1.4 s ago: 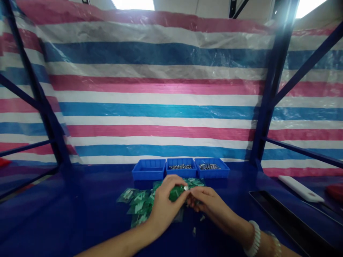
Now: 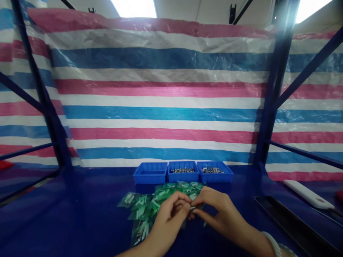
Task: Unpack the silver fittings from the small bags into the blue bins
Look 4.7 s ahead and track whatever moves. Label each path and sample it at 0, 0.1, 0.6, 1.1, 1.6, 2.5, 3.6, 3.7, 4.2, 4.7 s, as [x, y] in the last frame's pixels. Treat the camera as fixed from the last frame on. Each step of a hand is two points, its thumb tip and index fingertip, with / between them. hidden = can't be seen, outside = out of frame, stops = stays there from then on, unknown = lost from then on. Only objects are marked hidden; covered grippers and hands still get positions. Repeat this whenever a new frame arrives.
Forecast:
small silver fitting: [192, 208] [192, 206] [194, 191] hidden hidden hidden hidden hidden hidden hidden
small silver fitting: [205, 223] [205, 223] [205, 223] [205, 223] [200, 205] [193, 197] hidden hidden hidden hidden
small silver fitting: hidden hidden hidden hidden hidden hidden [193, 200] [194, 192] [195, 197] [195, 199]
left hand: [192, 204]/[191, 205] [189, 202]/[191, 203] [193, 189]/[196, 188] [189, 189]/[198, 180] [188, 199]/[196, 194] [194, 200]/[195, 199] [183, 193]/[190, 193] [185, 198]/[193, 195] [189, 204]/[195, 199] [193, 202]/[193, 203]
right hand: [194, 209]/[192, 210] [193, 205]/[194, 209] [196, 191]/[193, 204] [206, 238]/[203, 228] [198, 205]/[198, 207] [194, 194]/[194, 205] [195, 200]/[192, 199] [197, 194]/[193, 194] [199, 197]/[196, 197] [193, 195]/[195, 210]

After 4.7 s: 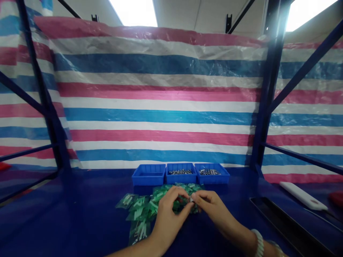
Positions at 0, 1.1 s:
left hand: [189, 203]/[190, 204] [176, 196]/[180, 181]
right hand: [190, 195]/[192, 210] [190, 213]/[186, 214]

